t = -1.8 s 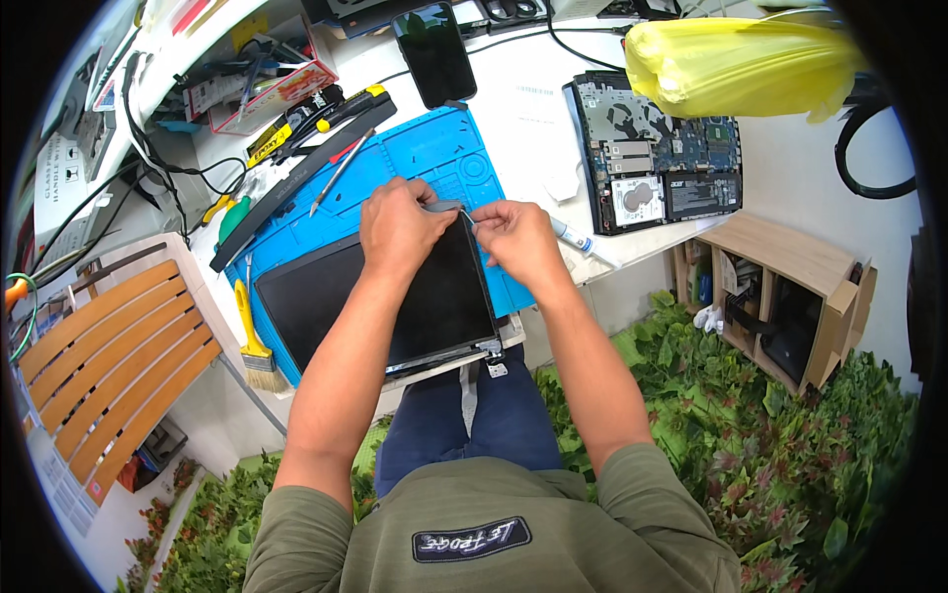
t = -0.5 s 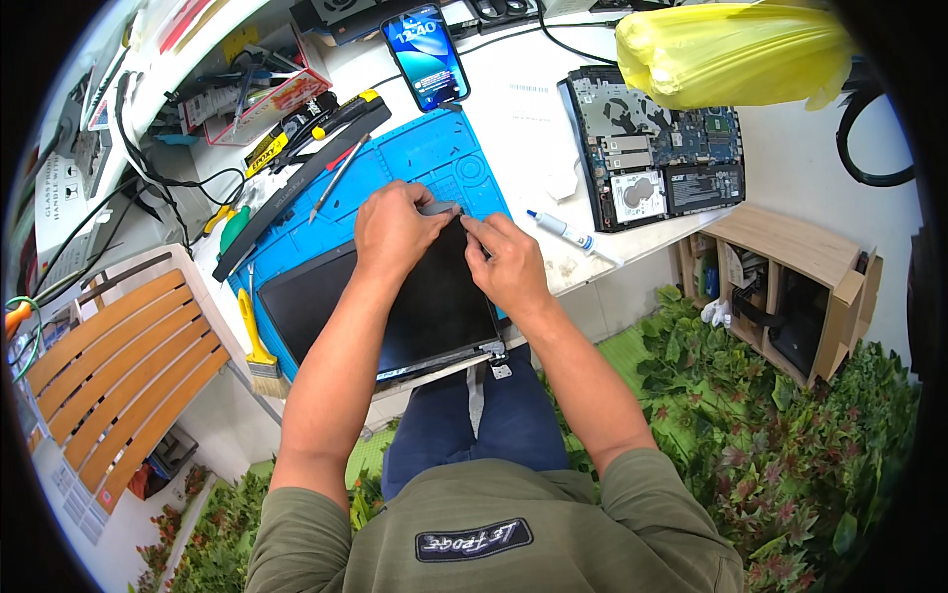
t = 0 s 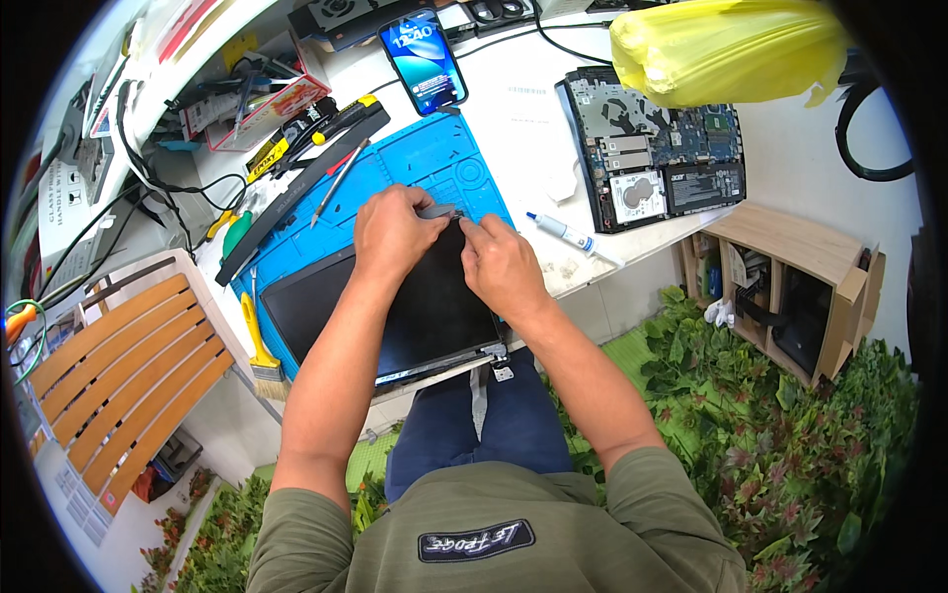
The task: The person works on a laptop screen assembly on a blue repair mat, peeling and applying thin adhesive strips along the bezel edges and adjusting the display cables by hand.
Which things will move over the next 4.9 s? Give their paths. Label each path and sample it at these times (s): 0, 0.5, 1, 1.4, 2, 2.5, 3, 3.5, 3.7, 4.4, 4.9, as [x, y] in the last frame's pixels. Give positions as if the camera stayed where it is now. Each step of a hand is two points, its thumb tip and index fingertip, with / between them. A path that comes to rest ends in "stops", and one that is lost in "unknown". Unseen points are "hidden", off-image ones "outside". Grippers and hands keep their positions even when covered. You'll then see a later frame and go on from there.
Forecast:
thin white cable: [462, 216] [465, 217] [464, 219] [464, 221] [465, 221] [472, 209] [477, 229] [463, 218] stops
left hand: [450, 216]/[425, 211] [454, 215]/[425, 209] [456, 216]/[427, 207] [449, 216]/[430, 208] [447, 223]/[434, 209] [448, 224]/[434, 209] [448, 223]/[432, 211] [448, 224]/[433, 213] [445, 226]/[434, 212] [449, 214]/[447, 208] [450, 215]/[446, 208]
right hand: [470, 248]/[465, 224] [472, 243]/[468, 222] [468, 256]/[468, 231] [469, 247]/[468, 229] [475, 221]/[476, 220] [475, 210]/[477, 208] [470, 229]/[473, 222] stops

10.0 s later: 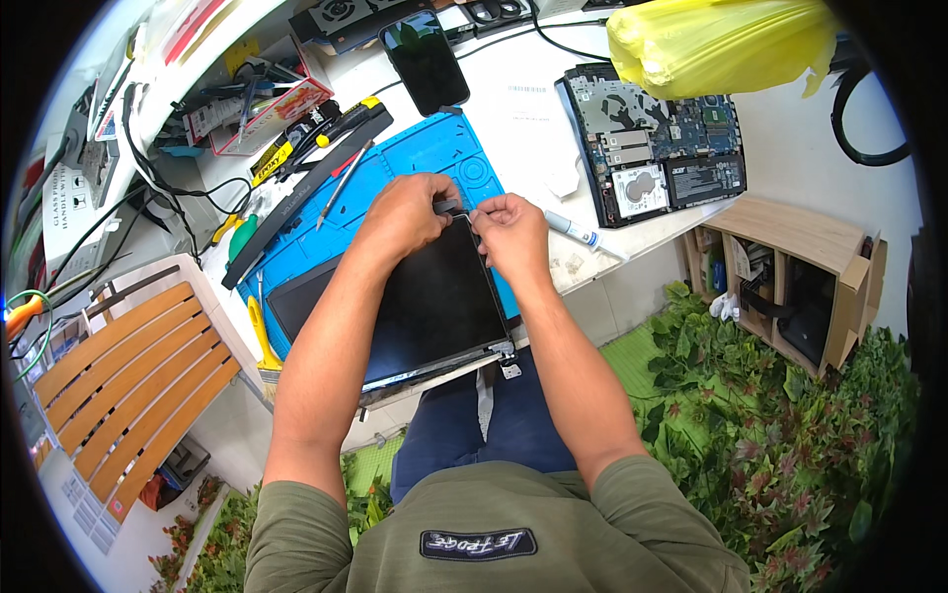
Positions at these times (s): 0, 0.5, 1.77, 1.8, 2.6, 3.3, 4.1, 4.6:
thin white cable: [471, 221] [467, 218] [474, 225] [474, 225] [476, 235] [473, 235] [479, 241] [495, 203]
left hand: [444, 223]/[451, 205] [444, 223]/[455, 208] [448, 221]/[450, 207] [449, 220]/[451, 207] [460, 214]/[448, 205] stops
right hand: [474, 214]/[478, 214] [473, 217]/[479, 217] [472, 224]/[477, 228] [472, 224]/[477, 228] [475, 238]/[479, 238] [482, 248]/[483, 248] [491, 256]/[492, 249] [518, 199]/[516, 194]

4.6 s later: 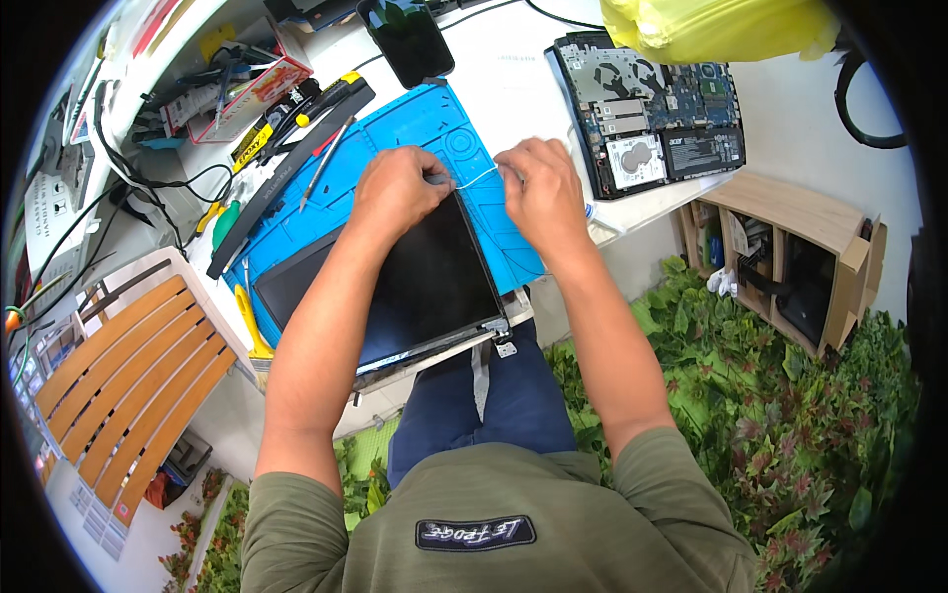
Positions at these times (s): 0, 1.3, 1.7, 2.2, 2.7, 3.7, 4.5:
thin white cable: [481, 176] [460, 197] [469, 201] stops
right hand: [505, 171]/[503, 166] [467, 224]/[461, 203] [471, 237]/[464, 209] [471, 246]/[465, 214] stops

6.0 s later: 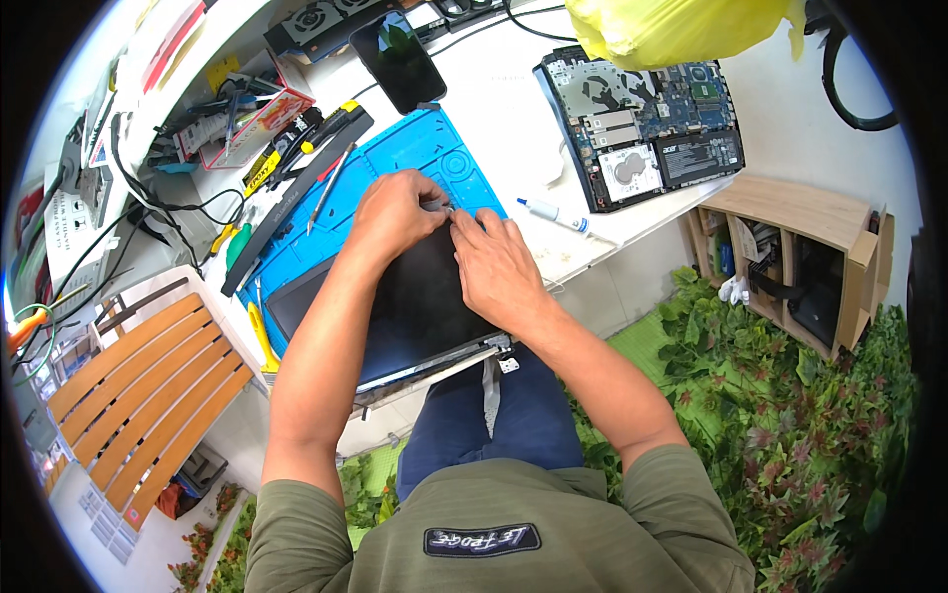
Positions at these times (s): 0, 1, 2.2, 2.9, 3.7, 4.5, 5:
left hand: [442, 216]/[439, 200] [425, 217]/[427, 201] [423, 232]/[422, 215] [429, 234]/[431, 220] [409, 236]/[411, 226] [364, 259]/[366, 246] [338, 274]/[343, 259]
right hand: [470, 260]/[461, 228] [469, 263]/[461, 229] [460, 270]/[458, 231] [454, 273]/[458, 233] [456, 271]/[459, 231] stops

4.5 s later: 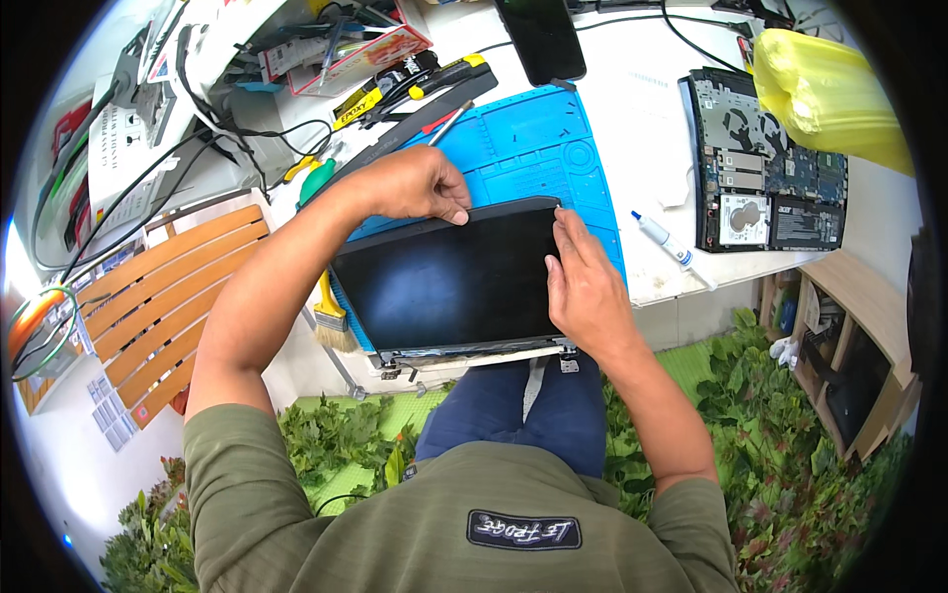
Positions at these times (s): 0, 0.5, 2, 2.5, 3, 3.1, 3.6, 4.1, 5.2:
thin white cable: hidden hidden [557, 211] [564, 230] [570, 235] [572, 237] [575, 239] [583, 244] [593, 250]
left hand: [454, 225]/[458, 211] [422, 232]/[430, 217] [542, 199]/[538, 198] [543, 203]/[540, 197] [549, 203]/[544, 198] [550, 203]/[546, 195] [554, 221]/[552, 205] [569, 275]/[556, 246] [573, 270]/[558, 245]
right hand: [553, 261]/[560, 225] [554, 259]/[559, 222] [551, 261]/[564, 223] [558, 233]/[564, 223] [564, 237]/[570, 223] [564, 237]/[571, 222] [568, 243]/[575, 216] [576, 260]/[582, 225] [566, 202]/[563, 190]

